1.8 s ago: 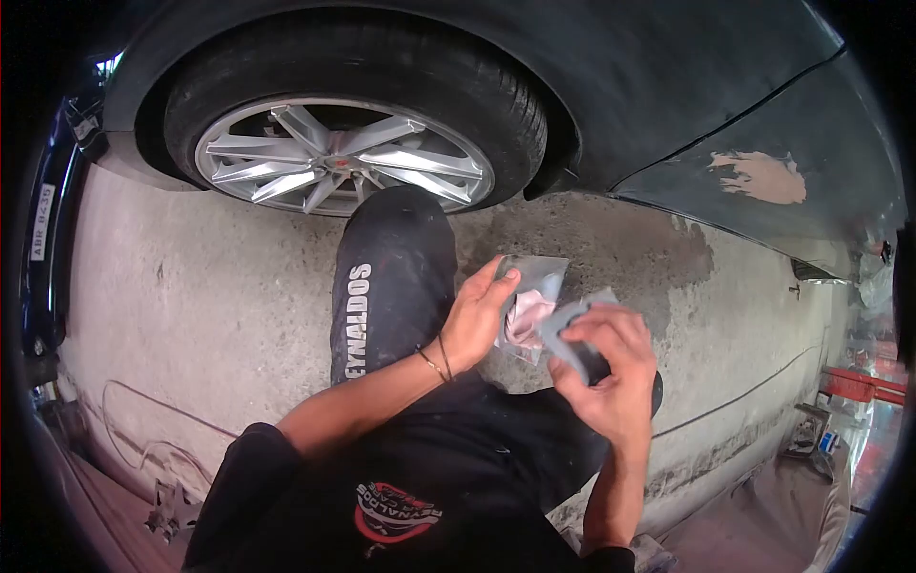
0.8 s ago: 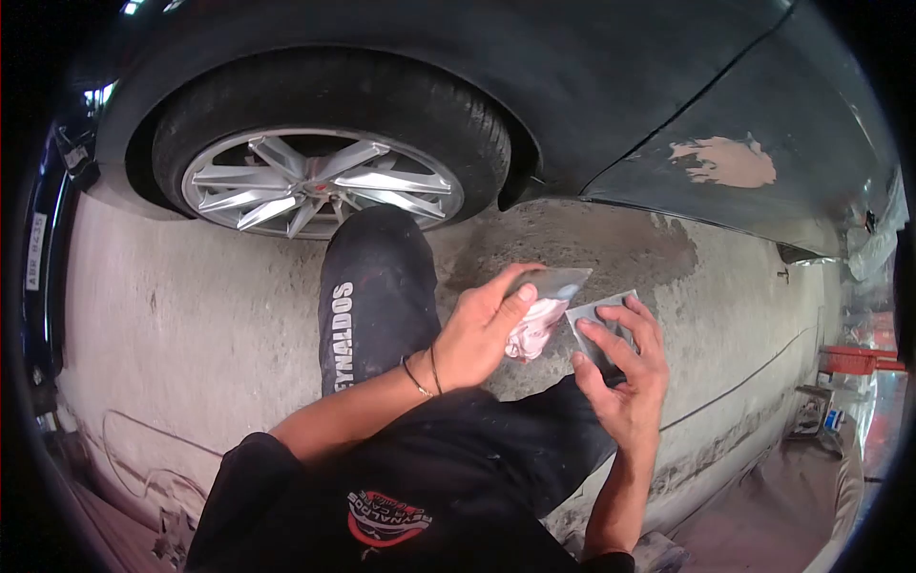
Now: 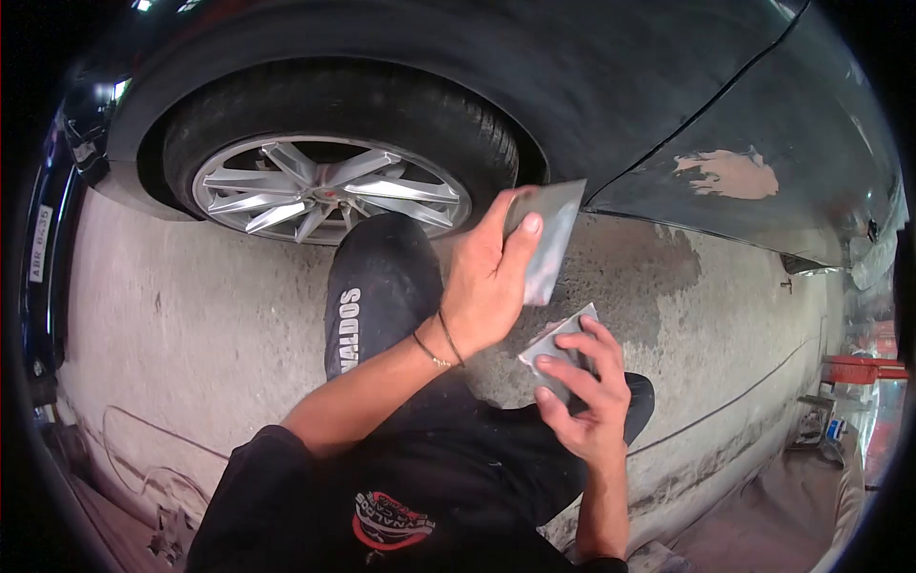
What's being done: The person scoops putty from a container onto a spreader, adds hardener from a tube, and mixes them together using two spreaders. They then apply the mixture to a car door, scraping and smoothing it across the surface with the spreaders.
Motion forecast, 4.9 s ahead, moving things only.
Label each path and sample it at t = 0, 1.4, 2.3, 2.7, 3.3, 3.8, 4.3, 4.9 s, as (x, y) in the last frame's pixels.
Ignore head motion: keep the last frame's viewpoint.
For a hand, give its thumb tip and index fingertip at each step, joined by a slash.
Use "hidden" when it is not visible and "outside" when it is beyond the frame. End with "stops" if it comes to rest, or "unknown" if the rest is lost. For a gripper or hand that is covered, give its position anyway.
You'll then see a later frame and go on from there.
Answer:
metal putty spreader: (545, 241) (518, 301) (547, 330) (563, 288) (515, 313) (500, 322) (510, 306) (533, 311)
metal putty spreader: (564, 354) (544, 334) (599, 324) (564, 351) (546, 360) (545, 360) (545, 345) (600, 328)
left hand: (534, 220)/(543, 208) (506, 279)/(523, 270) (552, 313)/(563, 299) (553, 289)/(561, 270) (499, 282)/(511, 279) (486, 295)/(495, 285) (499, 280)/(509, 272) (515, 278)/(533, 275)
right hand: (540, 393)/(546, 361) (537, 367)/(538, 342) (584, 351)/(585, 321) (541, 371)/(537, 341) (530, 385)/(542, 350) (533, 387)/(533, 361) (533, 380)/(532, 349) (583, 359)/(581, 325)

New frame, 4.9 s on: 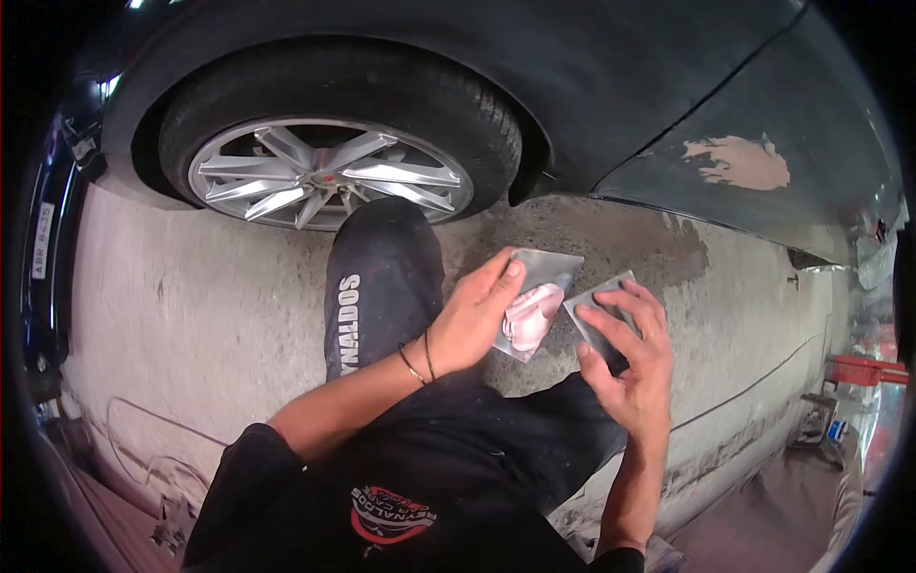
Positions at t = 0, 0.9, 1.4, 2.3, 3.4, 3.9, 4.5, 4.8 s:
metal putty spreader: (535, 299) (509, 305) (511, 310) (559, 306) (534, 315) (581, 282) (521, 297) (489, 300)
metal putty spreader: (604, 318) (547, 350) (561, 347) (631, 331) (601, 357) (595, 326) (562, 337) (570, 347)
left hand: (516, 264)/(536, 262) (489, 271)/(504, 264) (503, 276)/(513, 265) (540, 251)/(566, 275) (513, 274)/(531, 272) (572, 285)/(584, 272) (492, 263)/(509, 263) (478, 256)/(495, 252)
right hand: (586, 351)/(585, 315) (526, 380)/(539, 342) (551, 380)/(551, 350) (604, 358)/(614, 324) (581, 387)/(584, 351) (572, 353)/(571, 320) (543, 379)/(556, 331) (556, 383)/(551, 354)

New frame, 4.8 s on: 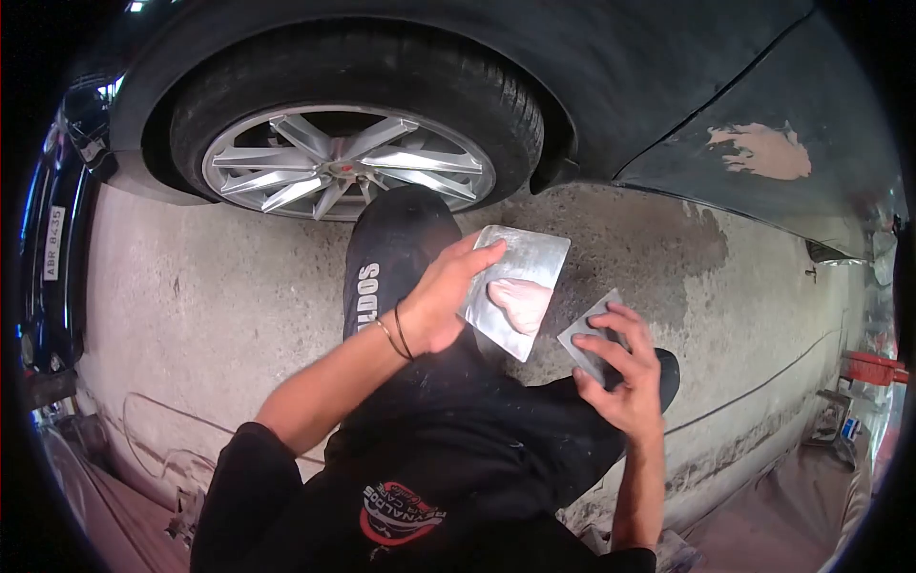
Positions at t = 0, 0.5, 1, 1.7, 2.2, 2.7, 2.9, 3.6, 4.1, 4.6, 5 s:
metal putty spreader: (514, 288) (503, 190) (442, 260) (441, 259) (560, 246) (600, 272) (594, 281) (506, 181) (456, 258) (459, 255) (465, 256)
metal putty spreader: (595, 337) (622, 323) (711, 241) (686, 136) (687, 268) (631, 330) (633, 336) (691, 277) (741, 164) (713, 197) (743, 164)
left hand: (502, 243)/(519, 240) (449, 131)/(475, 131) (420, 226)/(453, 229) (422, 231)/(446, 222) (529, 216)/(558, 216) (583, 243)/(595, 244) (572, 239)/(585, 240) (460, 141)/(486, 128) (433, 223)/(462, 222) (434, 224)/(460, 220) (442, 225)/(464, 216)
right hand: (581, 374)/(577, 344) (602, 378)/(600, 345) (736, 264)/(720, 226) (648, 121)/(699, 122) (733, 309)/(715, 253) (605, 377)/(631, 320) (612, 370)/(633, 324) (694, 300)/(693, 265) (721, 152)/(747, 160) (684, 222)/(707, 198) (742, 204)/(736, 178)

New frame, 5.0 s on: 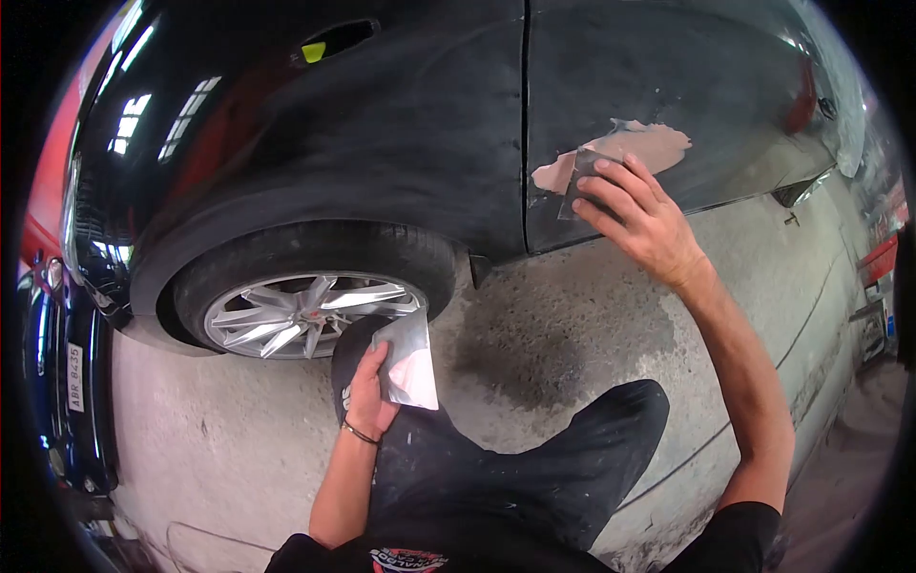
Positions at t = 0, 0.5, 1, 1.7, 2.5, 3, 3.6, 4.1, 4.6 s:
metal putty spreader: (408, 361) (408, 362) (411, 362) (509, 323) (439, 350) (435, 346) (430, 345) (434, 346) (483, 310)
metal putty spreader: (590, 186) (619, 154) (654, 144) (547, 358) (621, 177) (602, 205) (581, 223) (518, 234) (559, 328)
left hand: (382, 342)/(399, 330) (385, 345)/(400, 330) (392, 347)/(405, 332) (478, 308)/(505, 303) (415, 335)/(430, 328) (410, 334)/(430, 325) (406, 332)/(426, 324) (408, 333)/(429, 323) (456, 281)/(474, 264)
right hand: (609, 221)/(586, 203) (631, 188)/(610, 171) (662, 172)/(649, 158) (548, 408)/(541, 369) (597, 189)/(626, 167) (585, 219)/(604, 206) (570, 234)/(585, 221) (504, 255)/(521, 232) (562, 372)/(549, 335)

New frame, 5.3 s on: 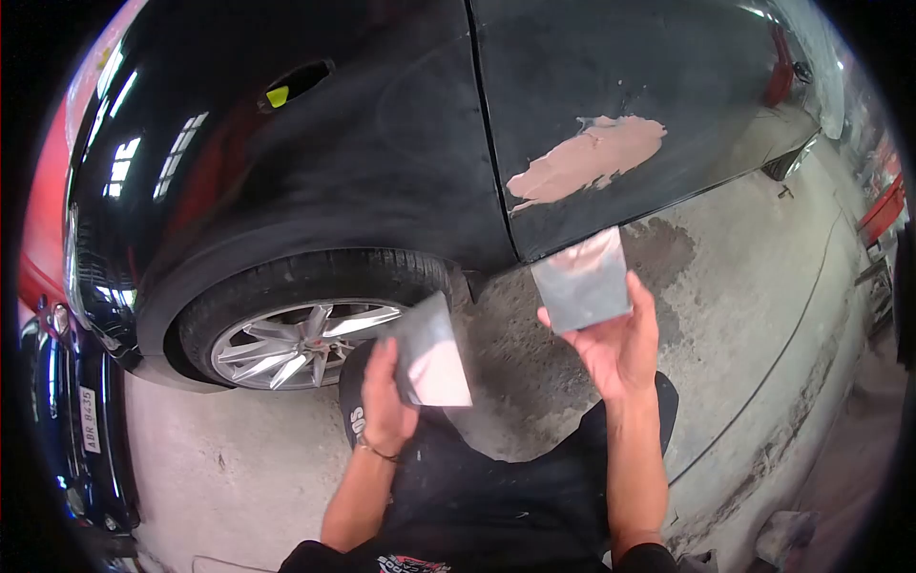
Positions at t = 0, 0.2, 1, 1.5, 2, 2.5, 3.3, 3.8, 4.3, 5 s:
metal putty spreader: (431, 355) (450, 371) (445, 366) (448, 367) (450, 366) (448, 366) (447, 367) (479, 332) (511, 320) (434, 368)
metal putty spreader: (582, 281) (571, 257) (545, 180) (540, 214) (557, 205) (534, 169) (605, 211) (574, 298) (594, 326) (636, 233)
left hand: (384, 341)/(403, 326) (419, 359)/(432, 350) (416, 356)/(429, 348) (416, 356)/(432, 347) (419, 356)/(430, 347) (418, 356)/(429, 346) (419, 354)/(431, 344) (440, 319)/(466, 309) (487, 292)/(505, 277) (404, 352)/(416, 337)
right hand: (635, 272)/(590, 254) (623, 253)/(591, 229) (512, 205)/(516, 176) (512, 233)/(513, 212) (548, 241)/(533, 220) (547, 222)/(519, 203) (587, 239)/(589, 210) (589, 331)/(581, 279) (598, 369)/(581, 333) (655, 239)/(640, 225)

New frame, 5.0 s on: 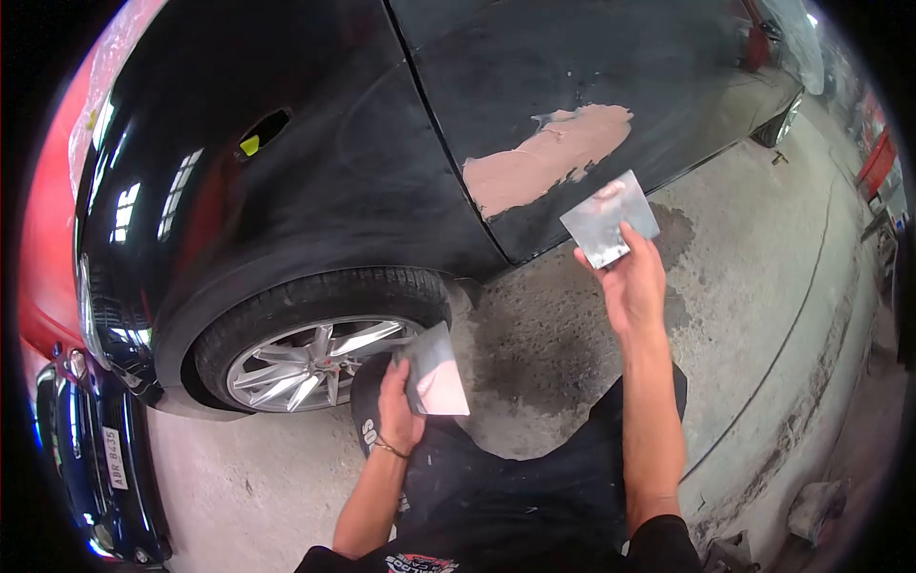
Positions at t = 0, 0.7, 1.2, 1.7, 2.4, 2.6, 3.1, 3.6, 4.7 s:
metal putty spreader: (610, 219) (563, 149) (458, 146) (608, 228) (587, 168) (565, 143) (468, 154) (575, 213) (543, 214)
right hand: (629, 223)/(614, 211) (550, 170)/(572, 142) (446, 187)/(480, 127) (637, 237)/(621, 212) (601, 153)/(600, 146) (565, 138)/(575, 138) (431, 165)/(482, 142) (549, 237)/(568, 197) (534, 246)/(522, 219)

